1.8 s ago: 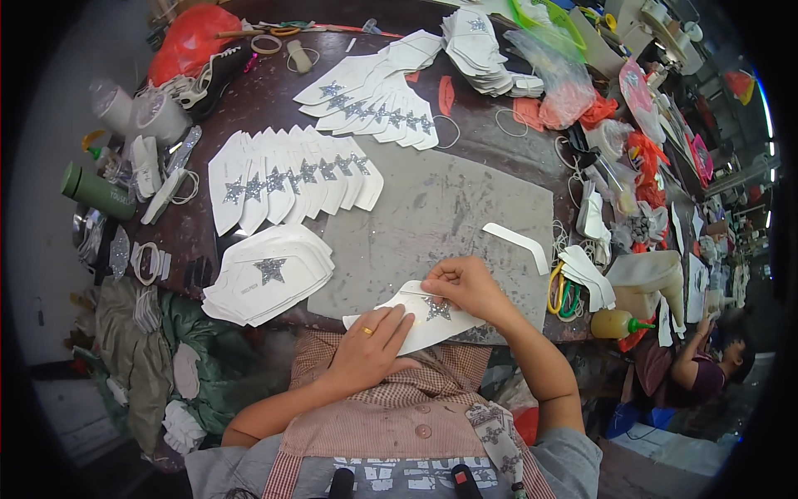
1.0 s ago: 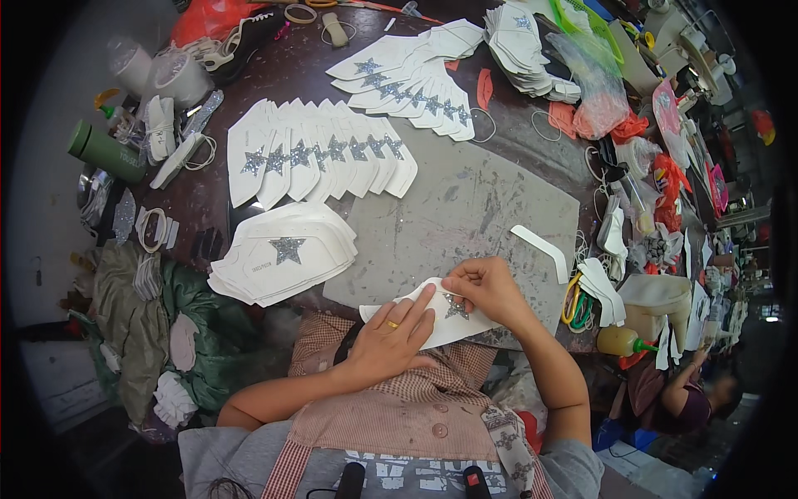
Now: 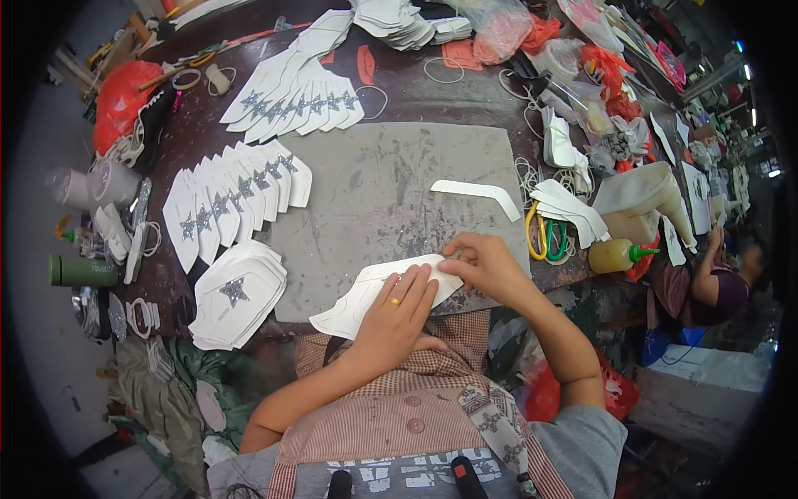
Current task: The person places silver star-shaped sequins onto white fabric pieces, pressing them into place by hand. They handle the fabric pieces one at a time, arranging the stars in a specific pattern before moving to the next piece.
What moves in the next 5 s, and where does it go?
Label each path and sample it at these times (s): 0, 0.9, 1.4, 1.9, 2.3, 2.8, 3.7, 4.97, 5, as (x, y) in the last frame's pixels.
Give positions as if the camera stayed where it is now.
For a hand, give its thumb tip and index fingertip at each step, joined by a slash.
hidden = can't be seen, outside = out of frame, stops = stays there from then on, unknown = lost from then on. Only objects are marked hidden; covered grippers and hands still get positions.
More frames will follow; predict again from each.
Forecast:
white fabric piece with silver star: (387, 296) (399, 297) (242, 285) (154, 305) stops
stack of white star fabric pieces: (238, 297) (238, 297) (253, 292) (160, 305) stops
white fabric piece with silver star: hidden hidden hidden hidden (186, 210) (174, 258) (376, 298) stops
angled white strip: (483, 190) (471, 188) (472, 184) (468, 184) (468, 188) (464, 243) (386, 266) (395, 259) (395, 260)
left hand: (442, 349)/(432, 283) (377, 308)/(355, 257) (238, 312)/(189, 280) (165, 332)/(122, 325) (193, 215)/(198, 186) (176, 274)/(162, 212) (389, 345)/(362, 301) (430, 342)/(416, 275) (434, 346)/(425, 279)
right hand: (446, 266)/(455, 263) (478, 208)/(478, 202) (477, 191)/(478, 172) (476, 189)/(477, 173) (474, 197)/(475, 187) (459, 227)/(460, 222) (370, 262)/(379, 261) (426, 261)/(435, 256) (428, 262)/(435, 259)

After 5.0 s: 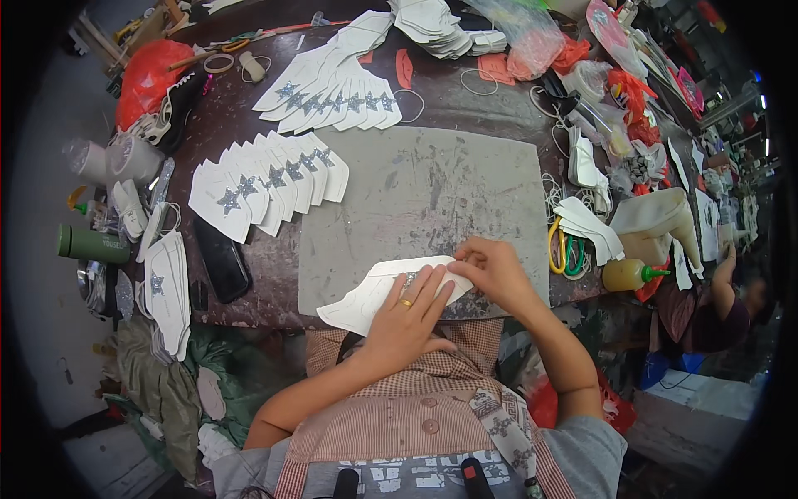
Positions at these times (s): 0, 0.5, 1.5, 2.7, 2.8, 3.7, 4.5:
white fabric piece with silver star: (393, 297) (391, 294) (449, 185) stops
angled white strip: (421, 263) (424, 261) (471, 162) hidden hidden hidden hidden
angled white strip: hidden hidden (569, 217) (412, 262) (403, 269) (416, 265) (419, 264)
left hand: (452, 350)/(450, 283) (454, 344)/(447, 278) (383, 173)/(397, 137) (384, 321)/(378, 292) (399, 340)/(387, 302) (419, 344)/(388, 303) (450, 346)/(439, 282)
right hand: (453, 268)/(460, 265) (466, 284)/(471, 282) (578, 229)/(582, 221) (413, 257)/(417, 256) (396, 263)/(401, 262) (415, 262)/(419, 262) (446, 265)/(456, 261)

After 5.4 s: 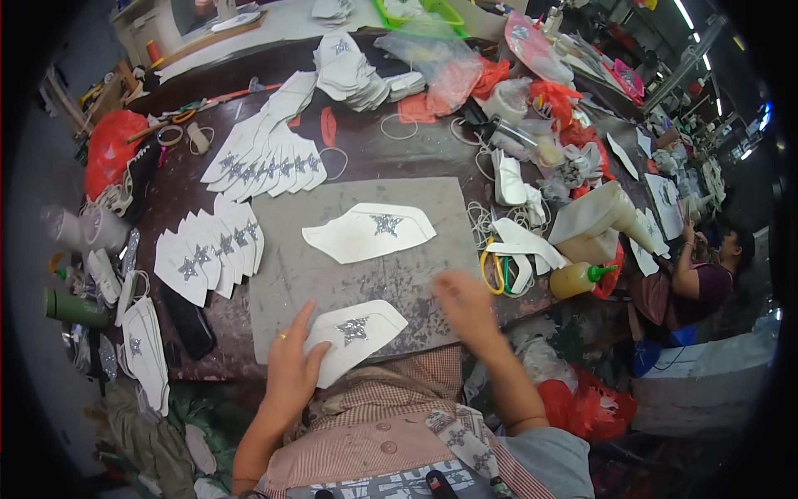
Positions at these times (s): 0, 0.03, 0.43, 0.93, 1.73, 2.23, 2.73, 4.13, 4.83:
white fabric piece with silver star: (349, 338) (353, 337) (380, 235) stops
white fabric piece with silver star: hidden hidden hidden (249, 225) (348, 336) (354, 336) (357, 336) (346, 333) (353, 332)
angled white strip: (368, 307) (373, 305) (391, 210) hidden hidden hidden hidden hidden hidden
angled white strip: hidden hidden (513, 236) (422, 292) (411, 286) (356, 309) (359, 306) (369, 299) (373, 300)
left hand: (326, 347)/(309, 299) (326, 345)/(311, 293) (324, 239)/(314, 197) (249, 210)/(256, 194) (324, 349)/(317, 324) (369, 380)/(345, 342) (375, 379)/(349, 344) (411, 375)/(391, 315) (335, 351)/(317, 307)
right hand: (440, 296)/(442, 284) (461, 279)/(462, 265) (517, 257)/(516, 247) (416, 276)/(410, 279) (402, 281)/(399, 279) (341, 308)/(350, 307) (342, 308)/(350, 307) (408, 314)/(415, 311) (447, 269)/(453, 253)

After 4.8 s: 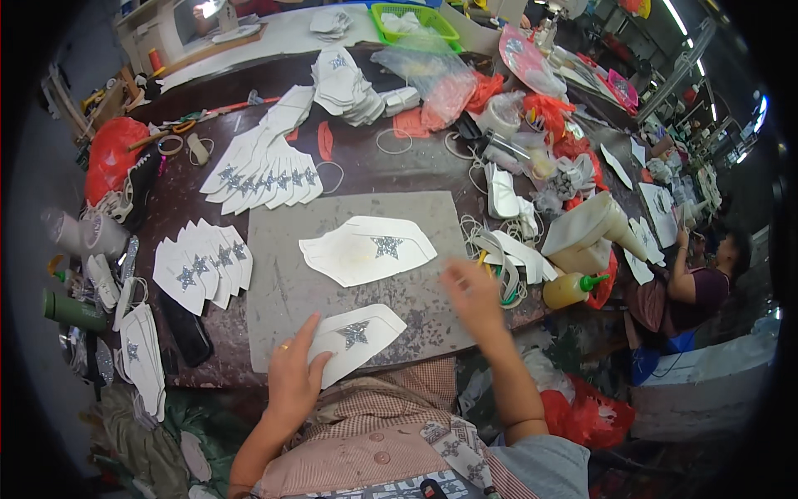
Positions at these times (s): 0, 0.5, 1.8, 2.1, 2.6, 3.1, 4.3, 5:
white fabric piece with silver star: (348, 342) (376, 246) (368, 247) stops
white fabric piece with silver star: hidden hidden (190, 273) (186, 277) (196, 253) stops
angled white strip: (368, 311) (390, 220) hidden hidden hidden hidden hidden hidden
angled white strip: hidden (473, 275) (409, 311) (406, 314) (417, 310) (348, 329) (365, 325) (358, 326)
left hand: (330, 361)/(313, 317) (336, 253)/(332, 221) (179, 276)/(187, 237) (173, 276)/(179, 236) (334, 364)/(318, 316) (352, 391)/(328, 353) (369, 394)/(331, 348) (398, 394)/(384, 335)
right hand: (440, 281)/(447, 265) (483, 283)/(481, 273) (402, 292)/(398, 288) (400, 295)/(397, 289) (419, 281)/(414, 280) (334, 328)/(341, 327) (380, 322)/(391, 328) (403, 342)/(409, 337)

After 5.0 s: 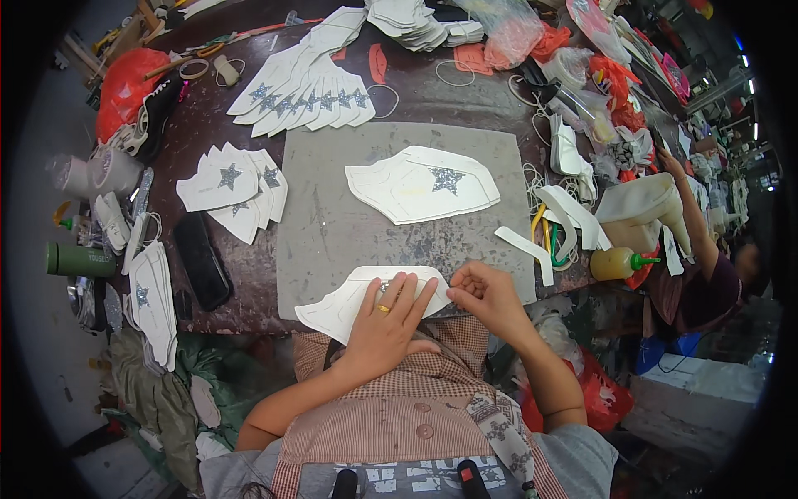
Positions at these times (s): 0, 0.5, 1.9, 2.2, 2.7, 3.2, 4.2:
white fabric piece with silver star: (372, 301) (369, 299) (421, 183) stops
white fabric piece with silver star: (218, 182) (218, 182) (180, 159) (354, 282) (384, 302) stops
angled white strip: (529, 247) (529, 247) (481, 270) (494, 271) (414, 270) (392, 277) (412, 273)
left hand: (436, 350)/(431, 284) (416, 331)/(405, 269) (186, 178)/(179, 167) (359, 316)/(356, 307) (345, 310)/(306, 253) (387, 342)/(371, 305) (406, 352)/(377, 287)
right hand: (450, 293)/(456, 288) (450, 308)/(452, 298) (485, 247)/(482, 240) (495, 248)/(491, 241) (426, 267)/(423, 260) (390, 271)/(395, 272) (441, 273)/(451, 279)

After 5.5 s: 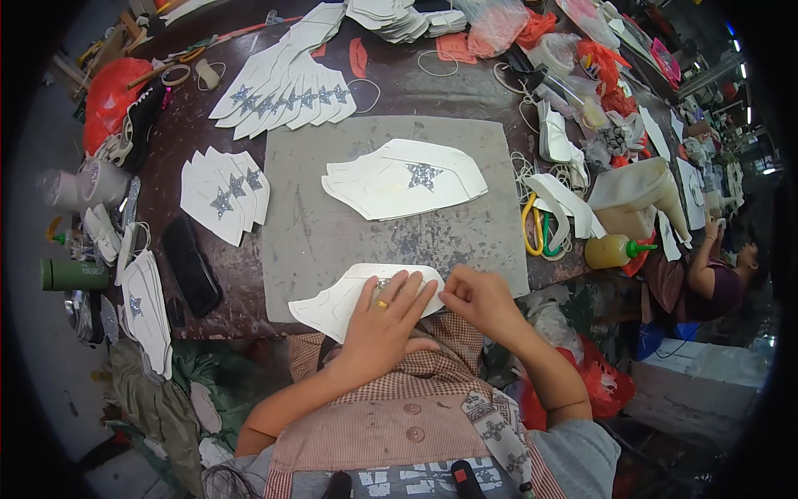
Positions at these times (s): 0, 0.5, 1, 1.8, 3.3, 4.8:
white fabric piece with silver star: (367, 299) (401, 273) (410, 176) stops
white fabric piece with silver star: (213, 200) (213, 200) (213, 200) (351, 317) (378, 297) (366, 296)
angled white strip: (397, 268) (438, 249) hidden hidden hidden hidden
angled white strip: hidden hidden (555, 200) (467, 242) (391, 265) (397, 263)
left hand: (431, 346)/(430, 285) (359, 270)/(358, 214) (245, 196)/(255, 161) (304, 305)/(300, 289) (396, 343)/(367, 302) (435, 350)/(427, 283)
right hand: (447, 297)/(456, 292) (527, 217)/(533, 206) (566, 201)/(571, 196) (468, 216)/(462, 218) (379, 261)/(388, 261) (448, 283)/(452, 279)

